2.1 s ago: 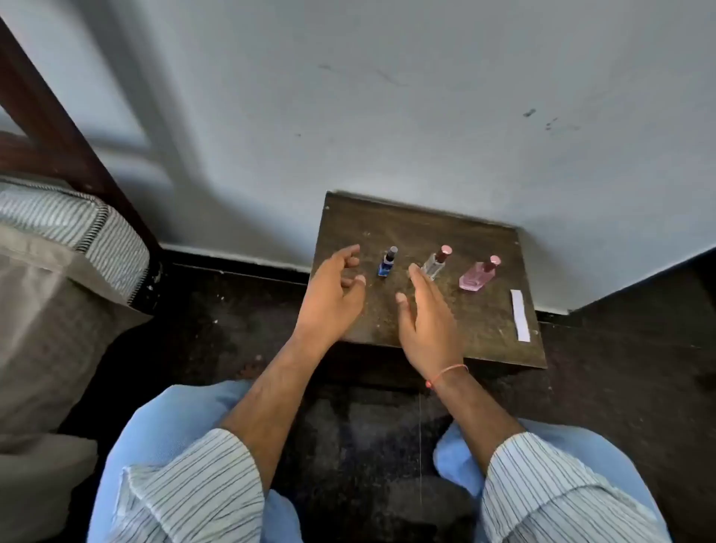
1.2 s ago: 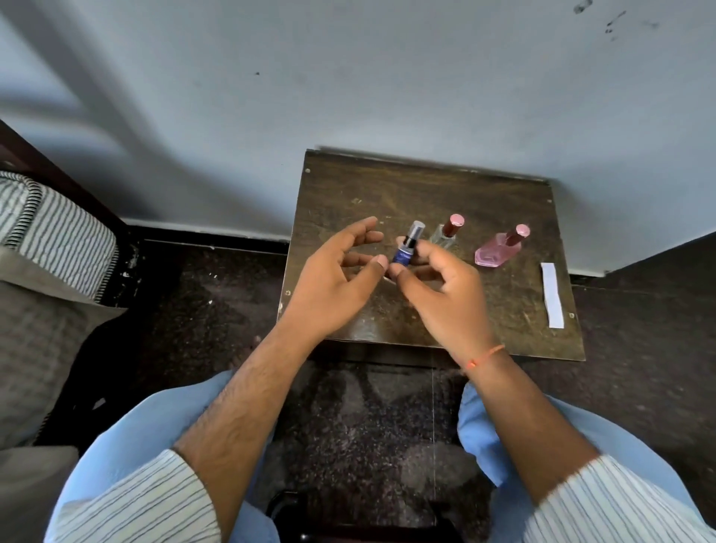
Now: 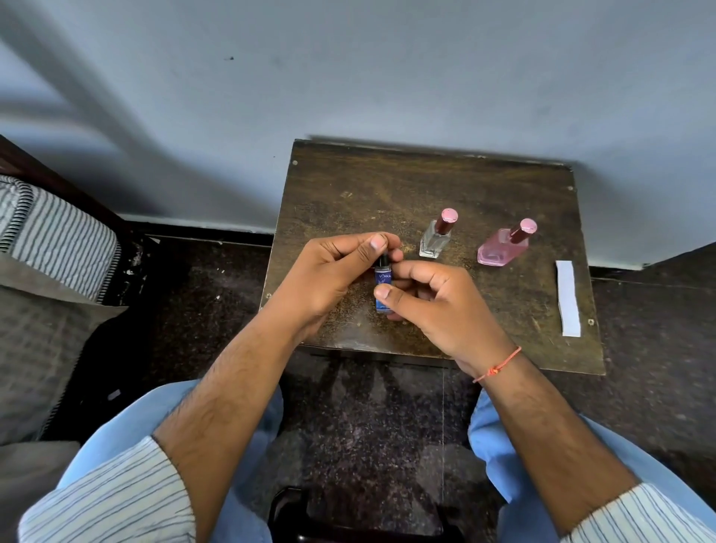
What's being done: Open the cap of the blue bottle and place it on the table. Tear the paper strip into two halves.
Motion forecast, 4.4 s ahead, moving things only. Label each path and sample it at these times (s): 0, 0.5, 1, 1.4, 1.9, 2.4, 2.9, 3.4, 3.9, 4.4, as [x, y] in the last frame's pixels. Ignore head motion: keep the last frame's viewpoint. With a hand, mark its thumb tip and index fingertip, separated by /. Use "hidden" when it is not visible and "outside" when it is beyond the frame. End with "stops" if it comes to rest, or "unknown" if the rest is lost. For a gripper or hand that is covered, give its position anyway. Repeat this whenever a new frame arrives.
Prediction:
small blue spray bottle: [383, 278] [386, 272] [385, 275] [382, 277] [366, 283] [380, 281] [391, 272] [372, 260] [355, 245] [349, 249]
small clear plastic cap: [384, 253] [386, 250] [384, 250] [380, 251] [366, 238] [355, 227] [345, 218] stops
left hand: [378, 242]/[396, 245] [381, 237]/[394, 236] [378, 239]/[392, 239] [370, 239]/[387, 239] [347, 222]/[351, 212] [347, 214]/[345, 206] [352, 226]/[341, 192] [359, 286]/[363, 246] [348, 257]/[355, 235] [344, 267]/[309, 273]
right hand: [376, 291]/[376, 274] [379, 284]/[378, 269] [385, 292]/[381, 275] [381, 296]/[377, 280] [366, 302]/[361, 282] [379, 298]/[375, 276] [389, 291]/[386, 266] [372, 275]/[372, 252] [360, 257]/[360, 234] [364, 265]/[365, 228]

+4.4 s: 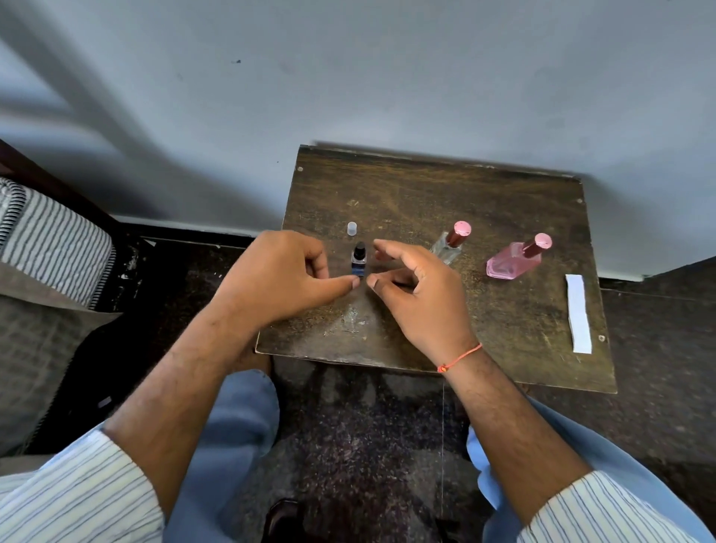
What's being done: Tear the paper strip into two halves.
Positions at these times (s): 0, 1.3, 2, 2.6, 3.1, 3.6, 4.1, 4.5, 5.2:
white paper strip: [578, 313] [584, 316] [538, 337] [465, 346] [460, 338] [443, 331] [449, 311] [445, 310] [447, 298]
left hand: [355, 281]/[318, 287] [494, 327]/[495, 316] [463, 320]/[465, 309] [454, 340]/[454, 321] [447, 347]/[435, 331] [445, 345]/[454, 328] [423, 319]/[428, 334] [451, 327]/[443, 331] [444, 314]/[438, 318]
right hand: [375, 279]/[377, 241] [572, 316]/[590, 307] [523, 340]/[538, 335] [475, 345]/[474, 332] [477, 357]/[485, 340] [468, 329]/[465, 324] [463, 328]/[461, 317] [468, 327]/[461, 308] [481, 299]/[470, 310]

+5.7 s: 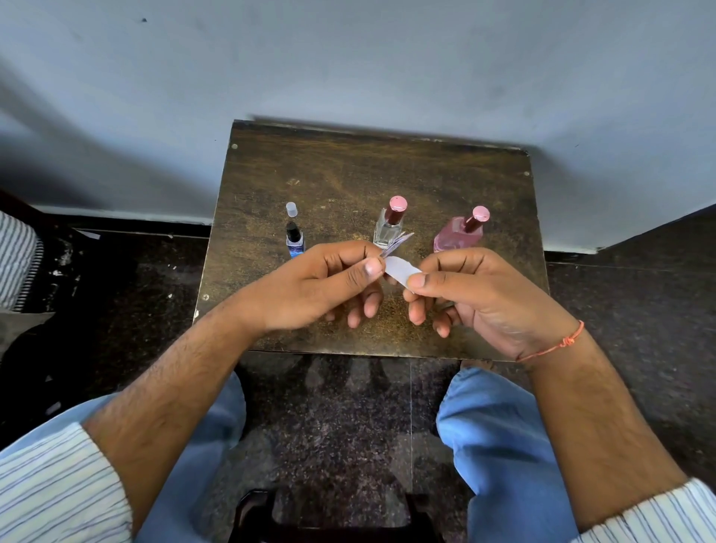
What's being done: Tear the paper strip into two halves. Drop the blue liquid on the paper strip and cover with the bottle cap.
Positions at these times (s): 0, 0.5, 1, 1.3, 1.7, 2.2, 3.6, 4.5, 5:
white paper strip: [392, 246] [377, 238] [377, 261] [380, 277] [378, 284] [394, 278] [522, 294] [527, 283] [527, 283]
white paper strip with notched end: [402, 270] [392, 286] [373, 297] [369, 307] [375, 312] [378, 332] [645, 232] [354, 320] [289, 310]
left hand: [383, 265]/[394, 290] [376, 262]/[379, 295] [376, 291]/[365, 317] [373, 306]/[380, 325] [372, 314]/[377, 334] [386, 308]/[389, 342] [499, 289]/[553, 259] [346, 277]/[362, 274] [259, 267]/[287, 270]
right hand: [411, 281]/[409, 297] [402, 324]/[406, 292] [387, 327]/[377, 286] [384, 306]/[378, 294] [372, 322]/[374, 327] [370, 339]/[383, 351] [614, 234]/[646, 230] [368, 297]/[362, 300] [304, 291]/[293, 288]

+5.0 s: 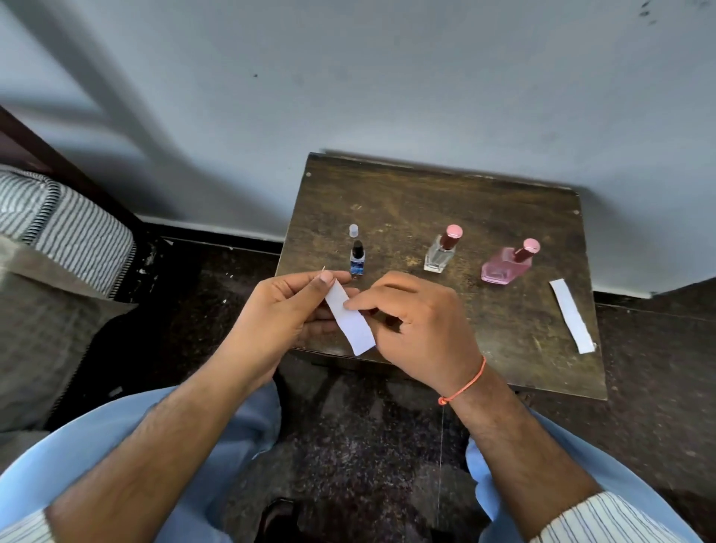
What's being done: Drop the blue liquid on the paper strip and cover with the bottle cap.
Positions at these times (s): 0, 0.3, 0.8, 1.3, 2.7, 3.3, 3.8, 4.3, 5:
small blue spray bottle: [357, 260] [357, 260] [357, 260] [357, 260] [366, 261] [408, 274] [427, 283] hidden hidden
white paper strip with notched end: [349, 317] [356, 294] [367, 341] [355, 305] [301, 266] [347, 255] [370, 260] [378, 275] [373, 272]
left hand: [327, 277]/[349, 282] [323, 297]/[326, 310] [339, 340]/[339, 336] [322, 296]/[324, 292] [305, 257]/[335, 275] [342, 261]/[367, 270] [362, 265]/[376, 296] [369, 284]/[382, 305] [362, 282]/[378, 302]
right hand: [363, 301]/[355, 297] [369, 300]/[356, 276] [362, 301]/[360, 294] [372, 314]/[375, 308] [362, 270]/[363, 252] [415, 242]/[390, 277] [431, 236]/[419, 290] [400, 245]/[423, 300] [398, 250]/[419, 304]

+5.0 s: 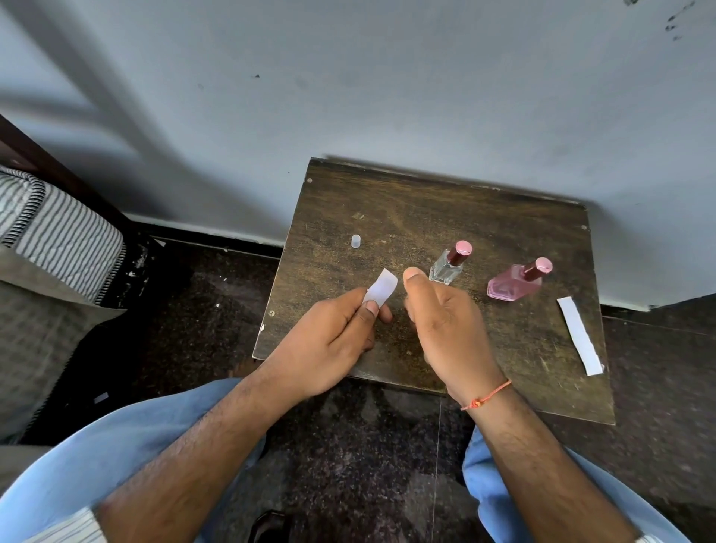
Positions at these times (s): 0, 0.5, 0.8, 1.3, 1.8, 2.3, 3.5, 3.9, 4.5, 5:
small blue spray bottle: hidden [421, 298] [422, 299] [415, 301] [419, 301] [440, 284] [427, 308] [401, 318] [387, 323] [393, 320]
white paper strip with notched end: [380, 289] [376, 289] [381, 283] [369, 295] [369, 297] [367, 298] [361, 292] [357, 301] stops
left hand: [368, 299]/[385, 321] [367, 296]/[387, 312] [366, 294]/[395, 278] [370, 294]/[403, 281] [371, 296]/[405, 281] [371, 296]/[409, 296] [354, 279]/[350, 289] [357, 281]/[346, 289] [368, 288]/[351, 276] [370, 286]/[351, 272]
right hand: [409, 268]/[429, 325] [416, 263]/[425, 321] [419, 264]/[419, 318] [409, 263]/[407, 322] [417, 267]/[420, 315] [405, 266]/[392, 286] [385, 309]/[395, 329] [367, 322]/[382, 344] [357, 326]/[396, 351] [362, 319]/[388, 331]

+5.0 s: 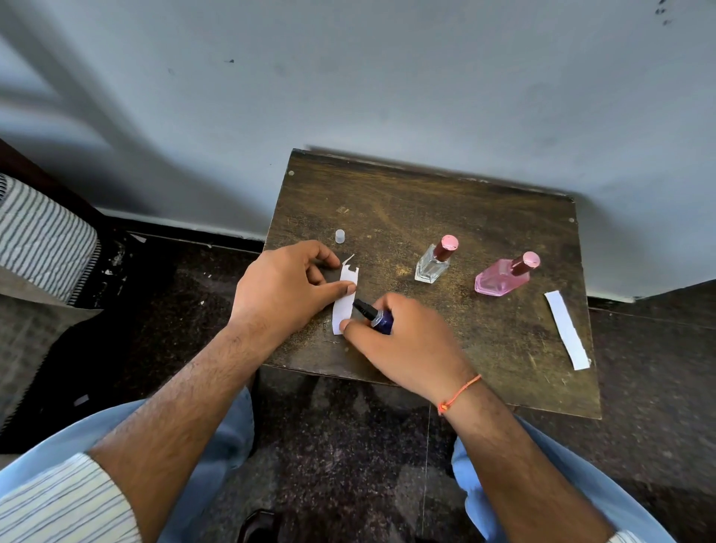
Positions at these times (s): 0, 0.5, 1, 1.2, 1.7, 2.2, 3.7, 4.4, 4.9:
small blue spray bottle: [378, 318] [381, 276] [356, 261] [357, 256] [352, 259] [349, 262] hidden [348, 265] [347, 264]
small clear plastic cap: [340, 236] [340, 236] [340, 236] [340, 236] [340, 236] [340, 236] [369, 239] [359, 245] [352, 251]
left hand: [354, 282]/[334, 268] [353, 290]/[337, 271] [348, 302]/[340, 266] [346, 301]/[340, 266] [345, 302]/[339, 266] [318, 245]/[316, 224] [361, 243]/[361, 224] [345, 287]/[349, 247] [347, 272]/[350, 251]
right hand: [345, 317]/[373, 329] [371, 283]/[380, 273] [358, 272]/[362, 249] [359, 269]/[364, 248] [356, 269]/[358, 247] [359, 276]/[362, 236] [375, 250]/[383, 233] [373, 249]/[372, 231] [364, 252]/[360, 232]

